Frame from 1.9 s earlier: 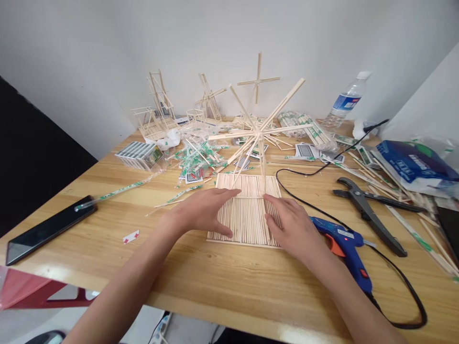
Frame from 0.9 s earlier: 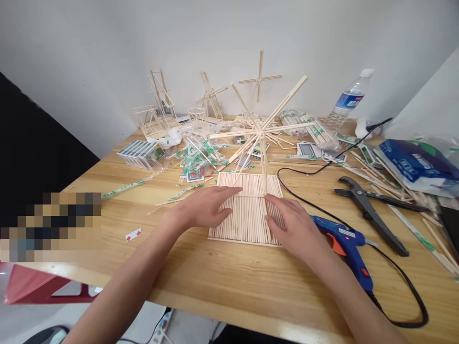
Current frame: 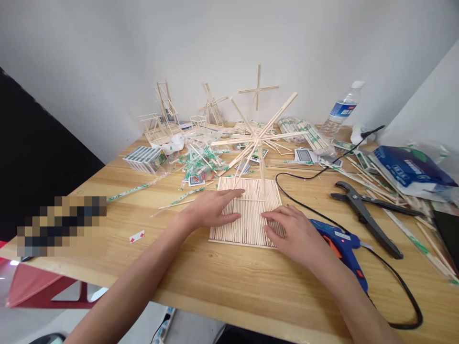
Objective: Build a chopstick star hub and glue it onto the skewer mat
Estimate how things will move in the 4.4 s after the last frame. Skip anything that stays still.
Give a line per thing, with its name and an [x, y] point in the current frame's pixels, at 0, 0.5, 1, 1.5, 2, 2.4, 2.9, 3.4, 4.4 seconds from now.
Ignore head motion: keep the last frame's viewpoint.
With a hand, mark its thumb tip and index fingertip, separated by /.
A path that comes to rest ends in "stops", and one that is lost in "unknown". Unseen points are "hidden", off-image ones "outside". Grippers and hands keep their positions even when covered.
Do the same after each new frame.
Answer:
short wooden stick: [263, 223] [263, 220] [266, 222] [251, 232] [249, 236] stops
left hand: [238, 215]/[242, 192] [240, 210]/[244, 192] [230, 202]/[238, 192] [232, 203]/[237, 194] [232, 204]/[237, 196] [229, 212]/[239, 198] [228, 221]/[236, 207] [228, 221]/[235, 207] [231, 225]/[237, 203]
right hand: [267, 224]/[261, 218] [268, 221]/[260, 218] [271, 224]/[265, 225] [265, 231]/[259, 233] [255, 238]/[251, 236] [260, 233]/[254, 236] stops

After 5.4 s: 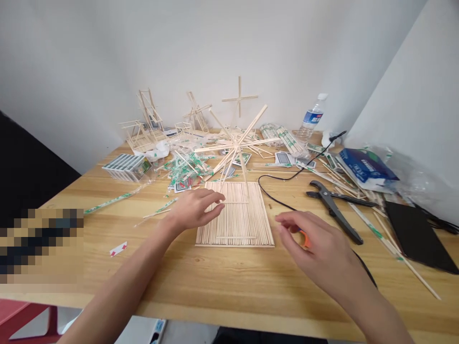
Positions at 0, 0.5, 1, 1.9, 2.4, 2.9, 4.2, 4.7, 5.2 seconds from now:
short wooden stick: hidden hidden hidden [253, 217] [273, 219] stops
left hand: [221, 204]/[223, 202] [219, 201]/[225, 200] [216, 199]/[221, 199] [216, 204]/[221, 204] [210, 206]/[217, 205] [216, 214]/[223, 217] [250, 277]/[250, 242] [253, 279]/[252, 245] [241, 251]/[244, 262]
right hand: [284, 226]/[278, 224] [396, 226]/[399, 233] unknown

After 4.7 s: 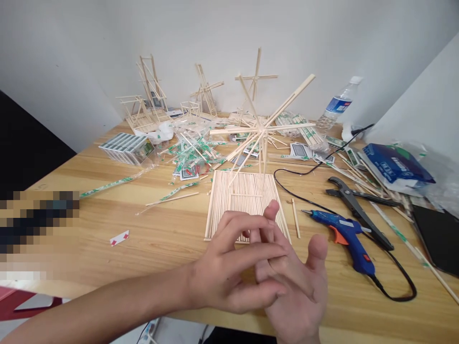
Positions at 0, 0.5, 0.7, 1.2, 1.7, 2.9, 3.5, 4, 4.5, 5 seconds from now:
blue hot glue gun: [345, 229] [345, 229] [345, 229] [345, 229] [345, 229] [321, 185] [317, 184] stops
short wooden stick: [296, 218] [296, 218] [296, 218] [296, 218] [296, 218] [296, 218] [294, 216] [268, 212] stops
left hand: [290, 297]/[285, 253] [272, 259]/[271, 269] [262, 246]/[270, 250] [276, 298]/[287, 249] [280, 281]/[282, 273] [225, 204]/[239, 205] [229, 197]/[237, 195] [231, 199]/[236, 199] [232, 201]/[237, 201] [251, 244]/[249, 201]
right hand: [322, 233]/[274, 207] [297, 236]/[264, 206] [302, 237]/[269, 210] [310, 240]/[280, 217] [325, 262]/[286, 231] [318, 189]/[323, 189] [293, 212]/[296, 222] [270, 207]/[271, 216] [269, 210]/[271, 218] [269, 211]/[271, 219]

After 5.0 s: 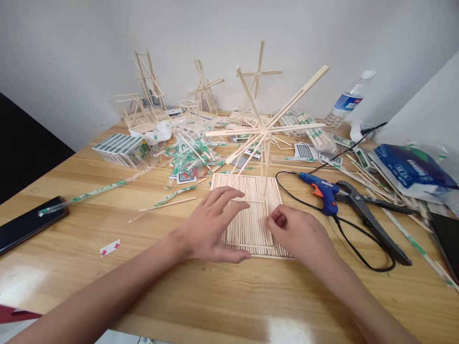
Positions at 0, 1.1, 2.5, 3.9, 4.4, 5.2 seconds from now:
left hand: [251, 258]/[249, 208] [250, 248]/[250, 198] [244, 252]/[247, 195] [231, 216]/[242, 211] [225, 208]/[236, 207] [226, 204]/[230, 207]
right hand: [271, 218]/[274, 227] [271, 221]/[274, 227] [277, 244]/[270, 223] [334, 213]/[341, 239] [342, 203]/[341, 224] [310, 201]/[311, 218]

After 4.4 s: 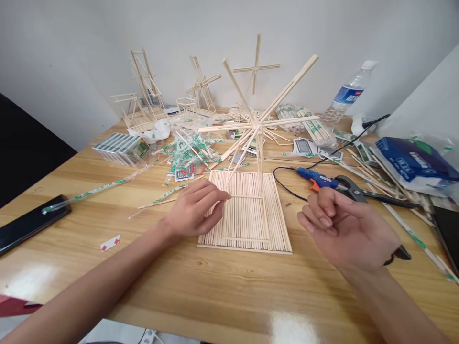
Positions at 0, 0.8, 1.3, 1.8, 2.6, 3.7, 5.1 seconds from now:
blue hot glue gun: [323, 182] [323, 182] [323, 183] [334, 176] [296, 191] [257, 200] [255, 220]
left hand: [219, 203]/[230, 202] [221, 200]/[225, 202] [232, 210]/[219, 216] [223, 206]/[217, 217] [215, 209]/[212, 214] [213, 205]/[207, 214] [216, 204]/[208, 213]
right hand: [333, 195]/[333, 217] [303, 195]/[304, 211] [323, 190]/[334, 197] [347, 185]/[345, 194] [282, 210]/[279, 206] [252, 212]/[256, 221] [253, 237]/[264, 251]

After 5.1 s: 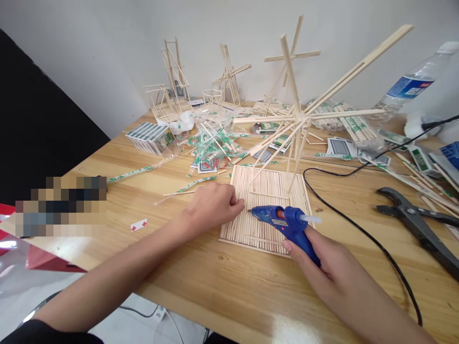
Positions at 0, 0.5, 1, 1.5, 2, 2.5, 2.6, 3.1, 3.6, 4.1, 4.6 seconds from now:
blue hot glue gun: [288, 223] [289, 233] [290, 241] [291, 242] [336, 199] [365, 194] [373, 192] [370, 193] [365, 195] [296, 213] [289, 205]
left hand: [239, 200]/[230, 208] [238, 202]/[230, 207] [235, 200]/[229, 207] [234, 200]/[228, 208] [234, 203]/[229, 209] [233, 202]/[228, 208] [234, 202]/[230, 207] [245, 196]/[241, 203] [245, 199]/[243, 205] [241, 192]/[238, 198] [240, 189]/[238, 196]
right hand: [284, 241]/[294, 257] [286, 254]/[288, 264] [288, 263]/[280, 259] [294, 263]/[280, 252] [321, 214]/[324, 228] [346, 207]/[337, 213] [351, 207]/[348, 213] [350, 208]/[340, 212] [349, 208]/[335, 213] [294, 229]/[295, 244] [285, 219]/[293, 236]

